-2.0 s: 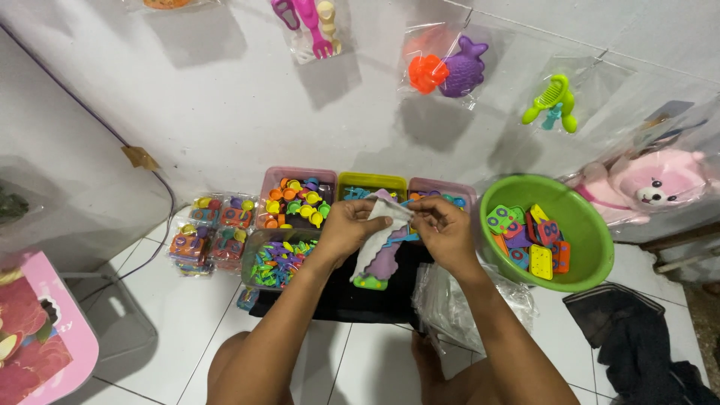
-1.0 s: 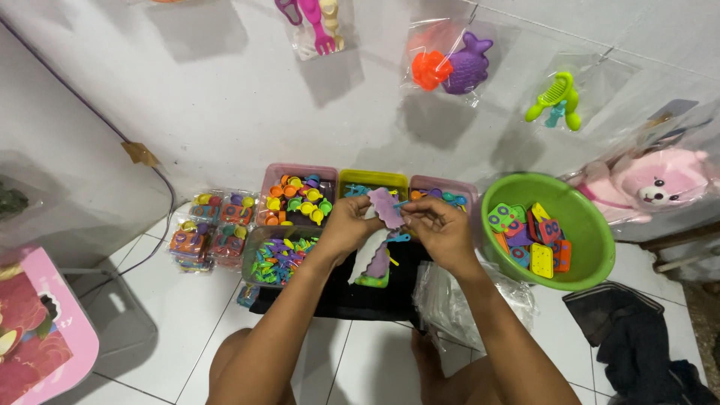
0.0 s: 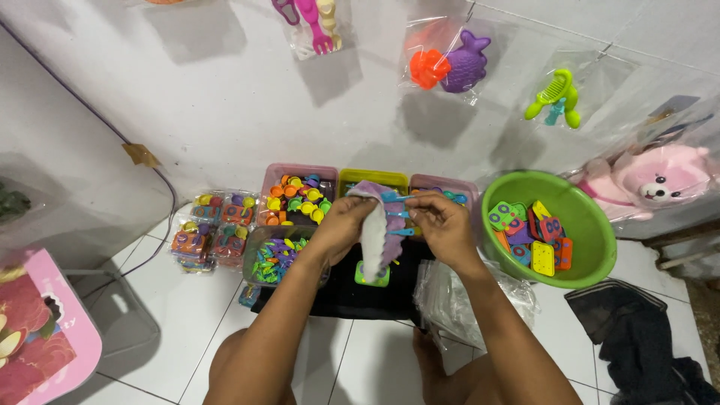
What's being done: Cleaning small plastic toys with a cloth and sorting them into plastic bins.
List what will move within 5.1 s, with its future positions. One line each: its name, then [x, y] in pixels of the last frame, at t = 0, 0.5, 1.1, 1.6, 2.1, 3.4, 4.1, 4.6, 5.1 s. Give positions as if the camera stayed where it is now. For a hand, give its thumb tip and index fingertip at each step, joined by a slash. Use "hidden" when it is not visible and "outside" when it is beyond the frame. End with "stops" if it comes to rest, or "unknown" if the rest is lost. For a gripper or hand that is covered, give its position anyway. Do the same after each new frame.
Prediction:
purple and white cloth: [378, 228] [382, 229] [384, 220] [383, 222] [381, 222] [353, 195] [375, 211] [354, 184] [373, 209]
blue toy utensil set: [398, 215] [405, 212] [409, 204] [409, 204] [403, 205] [396, 200] [397, 215] [425, 197] [396, 202]
left hand: [372, 204]/[379, 208] [400, 225]/[393, 218] [397, 222]/[387, 210] [391, 223]/[386, 213] [383, 216]/[385, 216] [341, 187]/[353, 188] [394, 202]/[383, 211] [359, 191]/[366, 210] [379, 199]/[378, 215]
right hand: [411, 213]/[407, 203] [412, 212]/[410, 202] [408, 216]/[410, 195] [405, 222]/[408, 195] [406, 222]/[407, 197] [417, 201]/[417, 187] [412, 203]/[415, 195] [438, 193]/[443, 191] [392, 216]/[391, 205]

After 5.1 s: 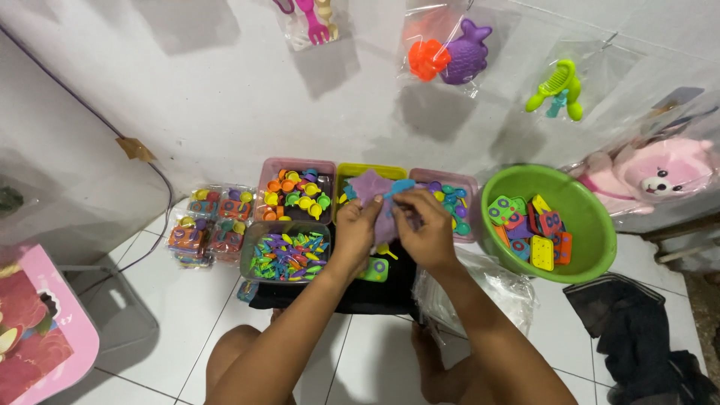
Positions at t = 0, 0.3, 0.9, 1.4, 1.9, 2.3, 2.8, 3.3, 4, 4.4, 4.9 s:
purple and white cloth: [374, 202] [385, 204] [389, 229] [383, 220] [380, 226] [380, 225] [380, 225] [381, 225] [387, 223] stops
blue toy utensil set: [397, 196] [406, 210] [405, 217] [404, 216] [404, 210] [404, 211] [405, 209] [408, 209] [411, 204] [406, 199] [412, 204]
left hand: [379, 192]/[378, 209] [391, 194]/[386, 213] [391, 214]/[387, 199] [389, 210]/[383, 201] [399, 216]/[390, 200] [395, 213]/[388, 210] [396, 214]/[390, 200] [395, 209]/[390, 201] [399, 224]/[394, 205] [397, 210]/[393, 206] [398, 214]/[392, 208]
right hand: [392, 209]/[392, 198] [411, 198]/[418, 186] [404, 205]/[411, 192] [406, 207]/[413, 193] [407, 207]/[414, 185] [402, 207]/[411, 185] [405, 208]/[414, 187] [403, 207]/[413, 185] [409, 201]/[417, 181] [404, 209]/[413, 177] [412, 200]/[414, 183]

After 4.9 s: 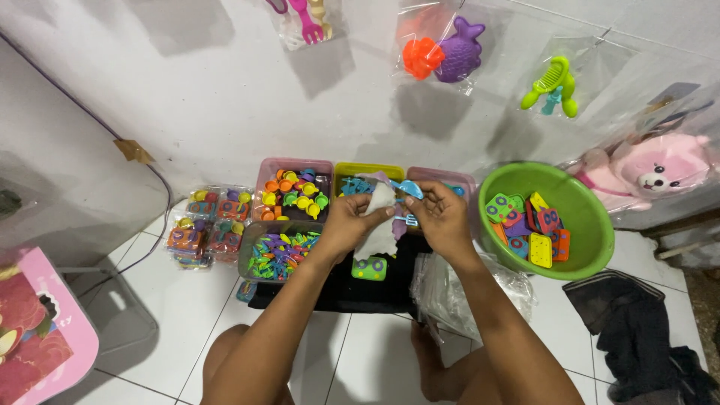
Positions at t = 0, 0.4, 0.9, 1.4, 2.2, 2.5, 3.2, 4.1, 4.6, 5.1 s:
purple and white cloth: [379, 218] [375, 219] [374, 217] [377, 214] [378, 202] [371, 197] [371, 207] stops
blue toy utensil set: [407, 204] [408, 205] [404, 212] [408, 207] [416, 196] [386, 189] [394, 202] [390, 202] [390, 201] [395, 209]
left hand: [393, 214]/[388, 208] [382, 208]/[377, 208] [393, 210]/[382, 197] [394, 209]/[381, 198] [364, 184]/[364, 194] [372, 193]/[364, 210] [351, 164]/[361, 190] [380, 203]/[377, 187] [384, 200]/[381, 186] [381, 194]/[380, 188]
right hand: [408, 200]/[409, 183] [405, 203]/[410, 185] [399, 208]/[402, 191] [409, 195]/[409, 191] [409, 187]/[414, 194] [379, 200]/[385, 194] [406, 188]/[411, 178] [397, 198]/[403, 176] [398, 197]/[404, 179] [404, 193]/[404, 183]

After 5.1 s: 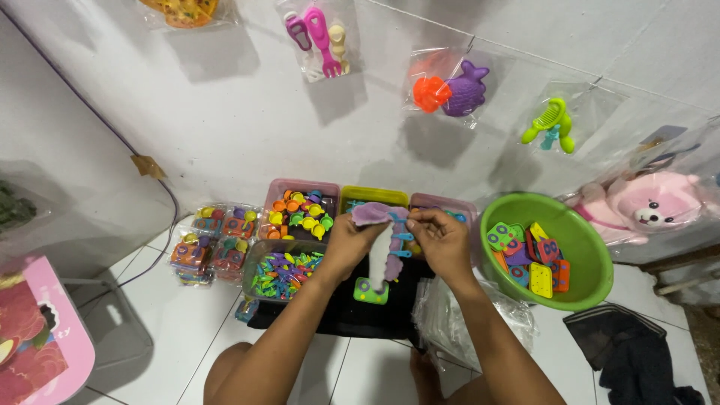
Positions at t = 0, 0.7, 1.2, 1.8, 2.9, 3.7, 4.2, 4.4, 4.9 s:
purple and white cloth: [381, 239] [375, 230] [383, 237] [382, 242] [387, 236] [383, 235] [383, 241] [378, 241] [393, 259]
left hand: [390, 221]/[390, 216] [386, 220]/[386, 212] [389, 225]/[387, 224] [399, 229]/[390, 228] [395, 238]/[393, 225] [388, 222]/[389, 223] [385, 226]/[390, 231] [374, 230]/[379, 235] [393, 221]/[391, 224]
right hand: [411, 222]/[412, 213] [399, 233]/[401, 216] [409, 228]/[413, 210] [404, 231]/[407, 211] [405, 235]/[412, 204] [409, 227]/[412, 205] [406, 230]/[410, 209] [407, 231]/[412, 210] [415, 232]/[421, 212]

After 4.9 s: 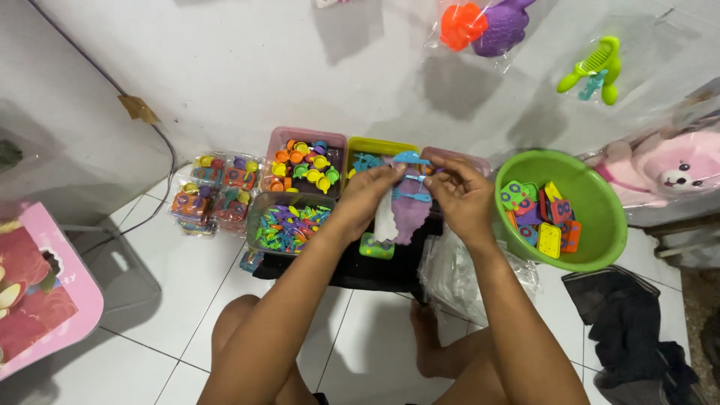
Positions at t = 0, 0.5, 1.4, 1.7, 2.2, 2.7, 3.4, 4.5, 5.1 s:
purple and white cloth: [402, 209] [363, 165] [251, 129] [240, 131] [234, 137] [291, 146] [387, 163] [378, 154] [391, 145]
blue toy utensil set: [413, 178] [417, 186] [384, 229] stops
small green toy cup: hidden hidden hidden hidden hidden [350, 147] [385, 141] hidden [404, 150]
left hand: [404, 168]/[400, 173] [345, 149]/[343, 151] [223, 133]/[235, 119] [206, 137]/[220, 123] [197, 138]/[215, 129] [267, 137]/[275, 133] [382, 132]/[380, 134] [387, 148]/[381, 161] [396, 146]/[394, 148]
right hand: [427, 181]/[435, 158] [433, 187]/[439, 167] [347, 209]/[344, 204] [307, 181]/[307, 177] [293, 170]/[297, 170] [348, 161]/[358, 149] [401, 174]/[408, 171] [388, 168]/[404, 172] [410, 159]/[426, 176]

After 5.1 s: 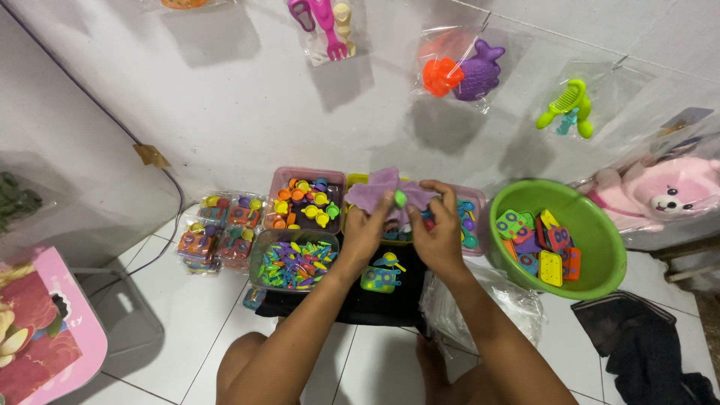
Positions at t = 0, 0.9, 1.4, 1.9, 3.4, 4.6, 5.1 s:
purple and white cloth: [388, 195] [390, 201] [395, 208] [396, 208] [393, 228] [387, 219] [387, 221]
left hand: [392, 196]/[392, 196] [386, 208]/[392, 198] [389, 216]/[397, 210] [391, 212]/[395, 201] [389, 214]/[397, 213] [377, 207]/[384, 224] [380, 209]/[390, 221]
right hand: [406, 207]/[423, 223] [396, 220]/[393, 206] [402, 234]/[390, 211] [396, 221]/[394, 209] [412, 242]/[397, 229] [403, 240]/[391, 224] [405, 244]/[391, 228]

